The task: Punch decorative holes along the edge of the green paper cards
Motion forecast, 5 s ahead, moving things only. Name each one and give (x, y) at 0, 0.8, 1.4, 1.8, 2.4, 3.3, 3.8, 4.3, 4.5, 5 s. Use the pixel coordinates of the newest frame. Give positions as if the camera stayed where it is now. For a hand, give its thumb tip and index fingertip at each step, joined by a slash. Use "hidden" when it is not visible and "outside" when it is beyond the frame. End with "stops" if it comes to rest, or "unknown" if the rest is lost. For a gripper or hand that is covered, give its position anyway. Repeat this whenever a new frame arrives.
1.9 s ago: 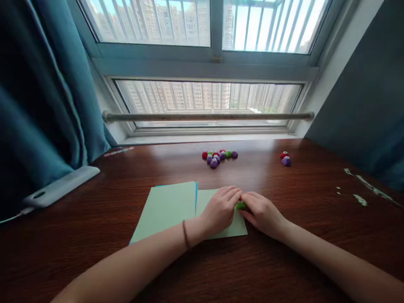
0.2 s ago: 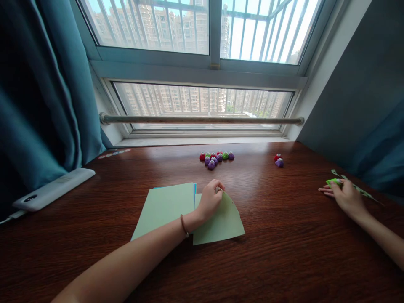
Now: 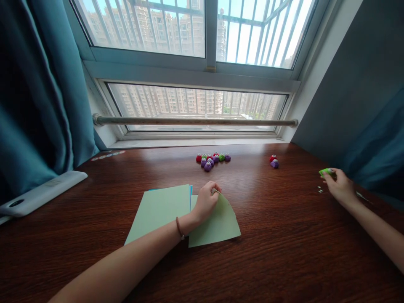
green paper card: (215, 221) (215, 219) (215, 220) (215, 220) (219, 212) (219, 212) (219, 213) (216, 204) stops
purple craft punch: (208, 167) (208, 167) (204, 165) (232, 176) (236, 193) (236, 195) (236, 204) stops
left hand: (214, 194)/(221, 193) (216, 193)/(221, 192) (215, 194)/(220, 187) (215, 192)/(219, 185) (218, 188)/(218, 180) (219, 188)/(220, 181) (221, 194)/(221, 180) (230, 215)/(223, 198) stops

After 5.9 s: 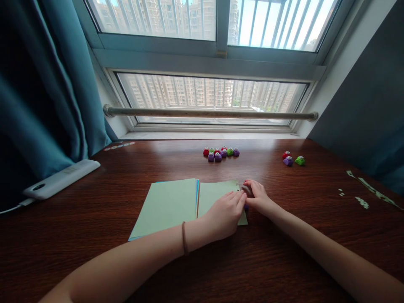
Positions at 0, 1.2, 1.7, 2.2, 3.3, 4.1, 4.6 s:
purple craft punch: (246, 206) (254, 183) (251, 193) (343, 184) (294, 162) (299, 163) (299, 163)
left hand: (236, 216)/(248, 197) (246, 215)/(234, 188) (246, 214)/(233, 188) unknown
right hand: (243, 198)/(243, 187) (252, 184)/(253, 186) (251, 192)/(254, 196) (341, 182)/(342, 185) (287, 163)/(296, 158) (244, 200)/(239, 201) (247, 195)/(244, 196)

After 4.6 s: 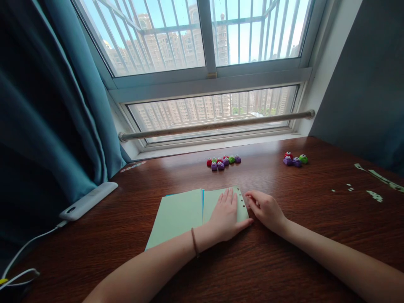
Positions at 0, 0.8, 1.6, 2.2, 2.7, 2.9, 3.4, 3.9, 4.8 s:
left hand: (253, 222)/(238, 194) (249, 224)/(244, 227) (251, 228)/(244, 229) stops
right hand: (249, 199)/(246, 200) (247, 208)/(254, 217) (246, 209)/(254, 218) (245, 213)/(254, 221) stops

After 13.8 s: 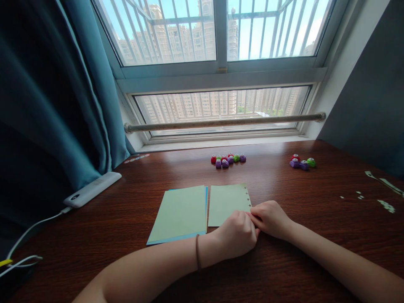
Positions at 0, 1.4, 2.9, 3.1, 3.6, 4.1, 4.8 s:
purple craft punch: (242, 158) (242, 158) (242, 158) (242, 158) (258, 175) (261, 203) (259, 204)
left hand: (257, 232)/(250, 230) (257, 231)/(250, 230) (253, 228)/(245, 230) (246, 230)/(241, 231) (243, 227)/(242, 231) (239, 220)/(243, 226) (242, 215)/(242, 222)
right hand: (249, 213)/(259, 221) (249, 213)/(259, 221) (245, 162)/(249, 157) (242, 160)/(245, 157) (261, 180)/(255, 175) (265, 210)/(260, 203) (261, 211)/(259, 207)

